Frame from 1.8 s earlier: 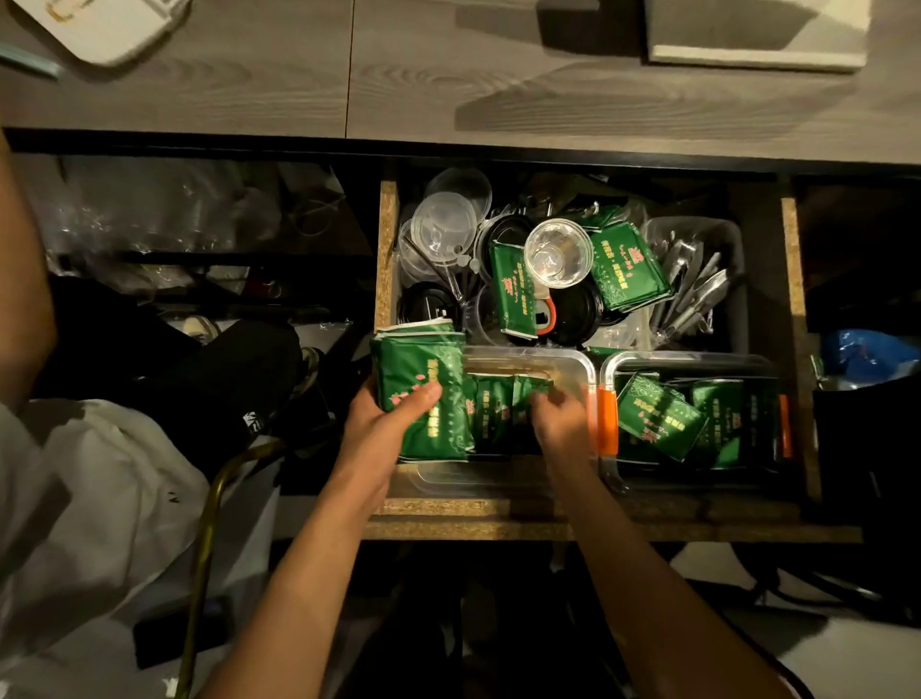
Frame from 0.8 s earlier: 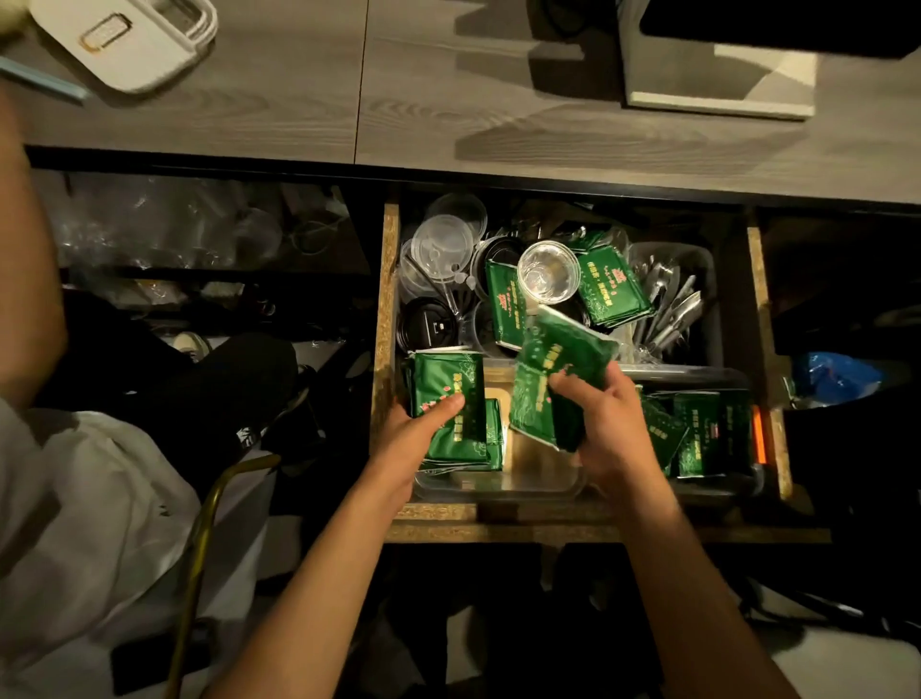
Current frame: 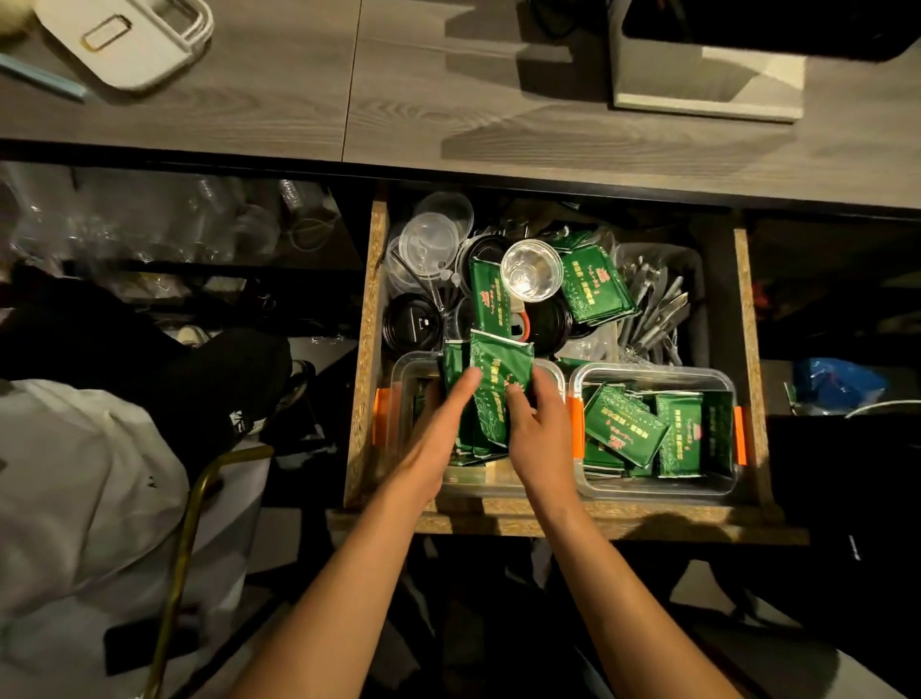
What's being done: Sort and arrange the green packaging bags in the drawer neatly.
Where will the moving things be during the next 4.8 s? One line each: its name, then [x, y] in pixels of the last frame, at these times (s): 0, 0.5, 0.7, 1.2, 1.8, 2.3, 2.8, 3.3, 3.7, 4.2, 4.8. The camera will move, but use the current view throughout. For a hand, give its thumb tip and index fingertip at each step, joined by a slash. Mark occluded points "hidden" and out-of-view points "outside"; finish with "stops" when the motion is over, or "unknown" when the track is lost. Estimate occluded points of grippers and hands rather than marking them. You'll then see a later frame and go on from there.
stack of green packets: [460, 401] [477, 391] [467, 393] [352, 402] [355, 403] [405, 419] [499, 417] [512, 423] [518, 425] [529, 450] [529, 450]
bunch of green packets: [478, 450] [462, 436] [457, 431] [444, 419] [445, 409] [523, 402] [618, 412] [639, 415] [631, 413] [600, 385] [540, 391]
left hand: [475, 365]/[469, 361] [496, 392]/[489, 385] [497, 397]/[491, 387] [372, 392]/[372, 378] [368, 391]/[367, 376] [422, 403]/[416, 391] [518, 400]/[490, 400] [498, 386]/[475, 397] [501, 388]/[484, 395] [484, 377]/[486, 375] [507, 374]/[532, 378]
right hand: [510, 380]/[505, 367] [517, 372]/[511, 374] [510, 375]/[490, 386] [456, 419]/[476, 414] [441, 421]/[457, 412] [542, 403]/[546, 394] [638, 414]/[652, 395] [653, 416]/[665, 396] [643, 414]/[653, 396] [612, 380]/[617, 376] [551, 398]/[553, 395]

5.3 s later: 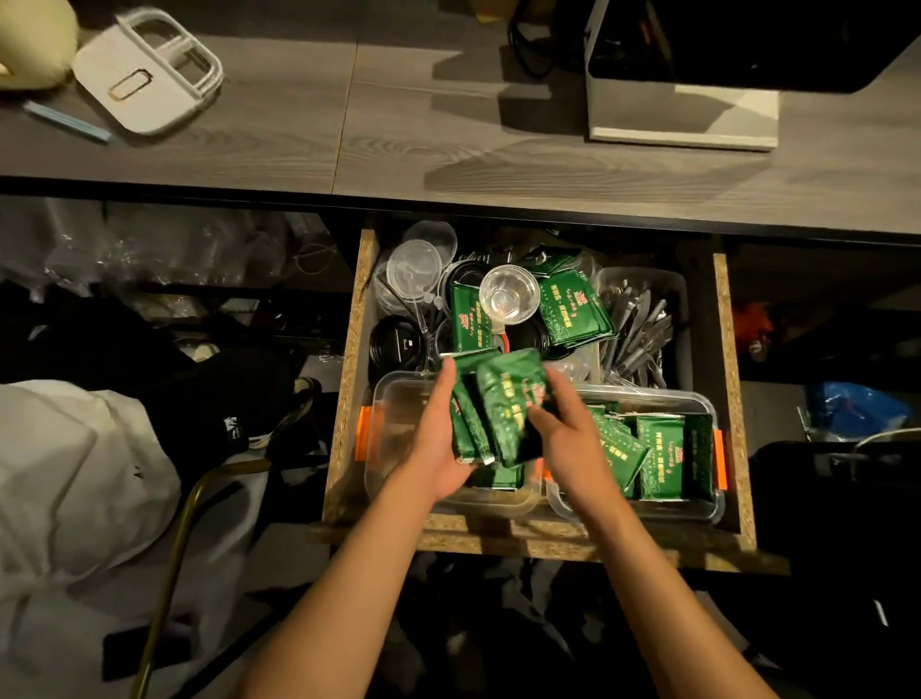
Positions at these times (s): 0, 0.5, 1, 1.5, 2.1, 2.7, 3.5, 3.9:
bunch of green packets: [498, 406] [503, 397] [483, 390] [509, 360] [488, 346] [514, 324] [559, 325] [611, 334]
small stack of green packets: [571, 308] [571, 308] [571, 308] [571, 308] [571, 308] [573, 304] [648, 290] [615, 327]
left hand: [455, 359]/[500, 378] [518, 370]/[516, 371] [492, 358]/[487, 314] [533, 331]/[519, 278] [494, 325]/[452, 330] [514, 304]/[470, 304] [561, 302]/[510, 297] [650, 303]/[571, 319]
right hand: [530, 402]/[523, 361] [541, 377]/[534, 347] [518, 351]/[493, 374] [540, 345]/[496, 344] [514, 367]/[512, 364] [580, 306]/[613, 296] [656, 293]/[671, 276] [644, 337]/[650, 309]

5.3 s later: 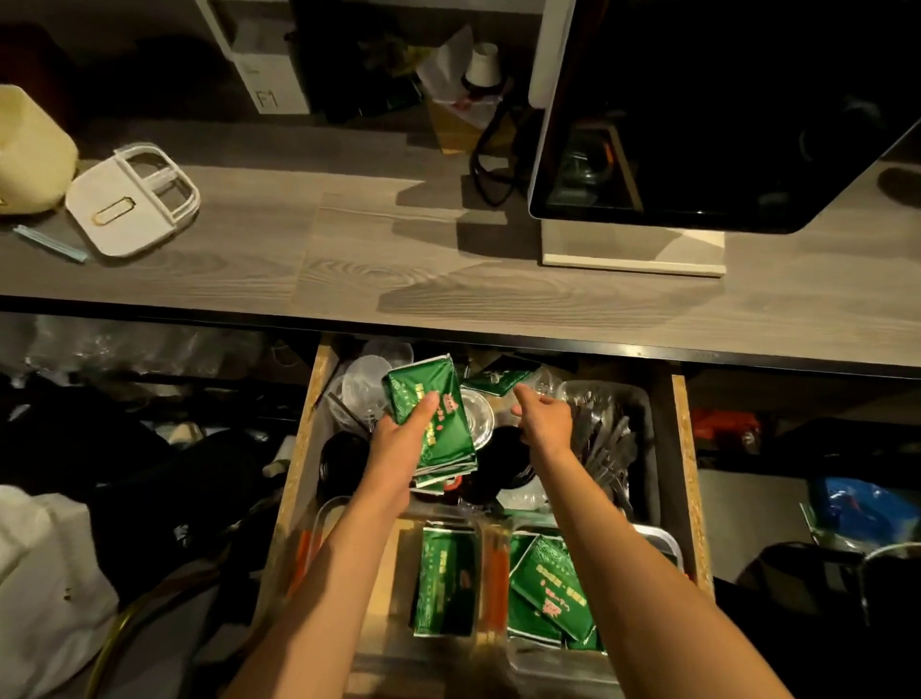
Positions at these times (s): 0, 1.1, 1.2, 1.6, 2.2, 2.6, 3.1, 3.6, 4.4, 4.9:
bunch of green packets: [432, 419] [516, 497] [517, 514] [472, 565] [378, 572] [367, 573] [391, 564] [391, 570] stops
green packet: [498, 380] [531, 489] [524, 506] hidden hidden hidden hidden hidden hidden hidden
left hand: [437, 391]/[421, 399] [478, 462]/[525, 482] [502, 470]/[510, 475] [499, 553]/[483, 518] [365, 548]/[372, 539] [374, 556]/[371, 546] [395, 548]/[362, 530] [372, 525]/[374, 533] [415, 527]/[428, 512] [536, 571]/[524, 574]
right hand: [515, 387]/[509, 411] [566, 523]/[557, 477] [563, 540]/[554, 490] [507, 520]/[516, 475] [378, 551]/[403, 523] [388, 569]/[406, 548] [437, 565]/[455, 545] [431, 565]/[447, 546] [484, 558]/[471, 528] [578, 573]/[589, 542]

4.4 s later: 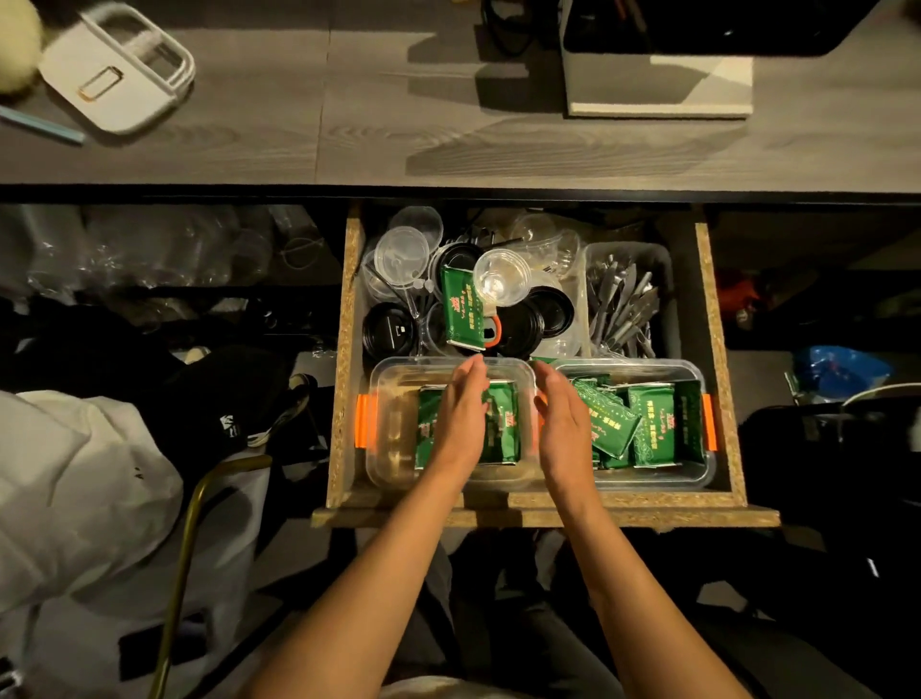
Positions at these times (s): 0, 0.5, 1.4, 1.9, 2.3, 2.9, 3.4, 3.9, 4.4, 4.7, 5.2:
bunch of green packets: [607, 419] [602, 415] [656, 403] [661, 359] [609, 371] [689, 467] [744, 395] [626, 408] [568, 420] [588, 422] [613, 426]
green packet: [653, 424] [653, 424] [653, 424] [653, 424] [653, 424] [653, 424] [653, 424] [653, 424] [637, 412] [663, 403] [619, 415]
left hand: [481, 358]/[485, 354] [586, 397]/[569, 410] [660, 389]/[600, 371] [648, 374]/[577, 343] [639, 370]/[654, 377] [706, 434]/[717, 453] [723, 368]/[772, 380] [671, 384]/[597, 387] [582, 392]/[516, 410] [609, 402]/[550, 400] [631, 397]/[589, 400]
right hand: [551, 372]/[530, 359] [620, 400]/[626, 378] [658, 395]/[654, 394] [702, 330]/[685, 335] [632, 350]/[601, 353] [700, 369]/[675, 381] [775, 360]/[750, 361] [723, 383]/[702, 378] [622, 435]/[649, 401] [672, 397]/[664, 383] [634, 409]/[617, 395]

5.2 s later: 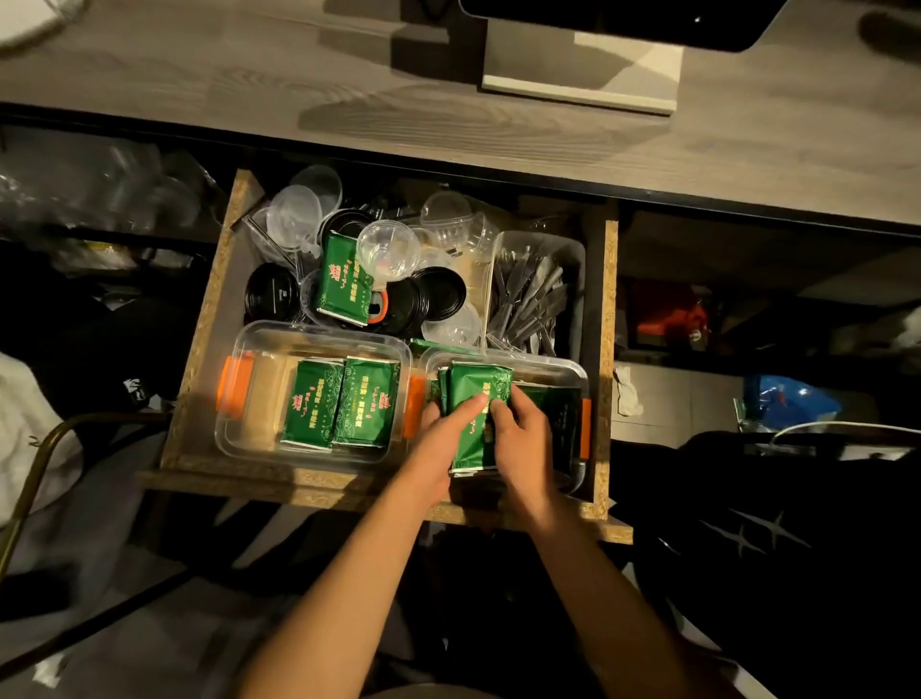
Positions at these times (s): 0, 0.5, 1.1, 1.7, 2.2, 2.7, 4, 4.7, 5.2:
bunch of green packets: [469, 417] [407, 411] [385, 412] [415, 403] [425, 398] [406, 404] [258, 384] [220, 411] [212, 410]
small stack of green packets: [476, 420] [475, 418] [464, 414] [510, 391] [534, 358] [434, 382] hidden hidden hidden
left hand: [483, 387]/[459, 388] [405, 383]/[367, 389] [390, 390]/[381, 391] [414, 369]/[395, 370] [408, 362]/[368, 360] [374, 364]/[414, 366] [241, 381]/[244, 368] [202, 395]/[211, 393] [205, 392]/[205, 381]
right hand: [495, 402]/[484, 386] [497, 444]/[494, 415] [451, 418]/[485, 403] [491, 390]/[496, 372] [510, 373]/[520, 344] [407, 394]/[400, 366] [243, 359]/[280, 367] [306, 387]/[326, 349] [299, 404]/[314, 356]

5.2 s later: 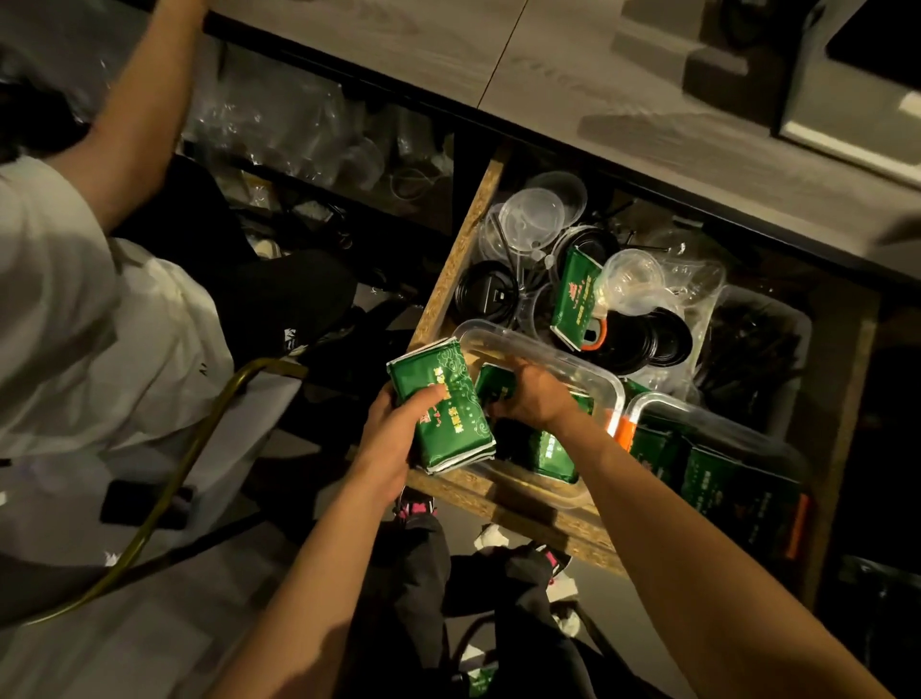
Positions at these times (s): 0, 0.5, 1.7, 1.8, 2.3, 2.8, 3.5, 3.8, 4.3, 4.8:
bunch of green packets: [498, 395] [493, 402] [589, 356] [605, 360] [598, 382] [572, 385] [591, 395] [620, 395] [649, 420] [657, 426]
bunch of green packets: [440, 406] [430, 407] [450, 407] [473, 408] [489, 399] [487, 406] [491, 399] [495, 404] [503, 419] [503, 427]
left hand: [444, 389]/[432, 373] [432, 390]/[433, 377] [450, 390]/[434, 375] [473, 392]/[462, 379] [502, 379]/[484, 396] [493, 382]/[495, 387] [494, 405]/[495, 402] [511, 371]/[514, 360] [518, 370]/[510, 364] [510, 389]/[499, 393]
right hand: [490, 413]/[504, 364] [488, 416]/[509, 376] [577, 366]/[600, 349] [593, 367]/[609, 358] [608, 397]/[595, 386] [583, 394]/[569, 386] [607, 405]/[593, 396] [630, 410]/[625, 402] [662, 431]/[652, 422] [672, 431]/[651, 424]

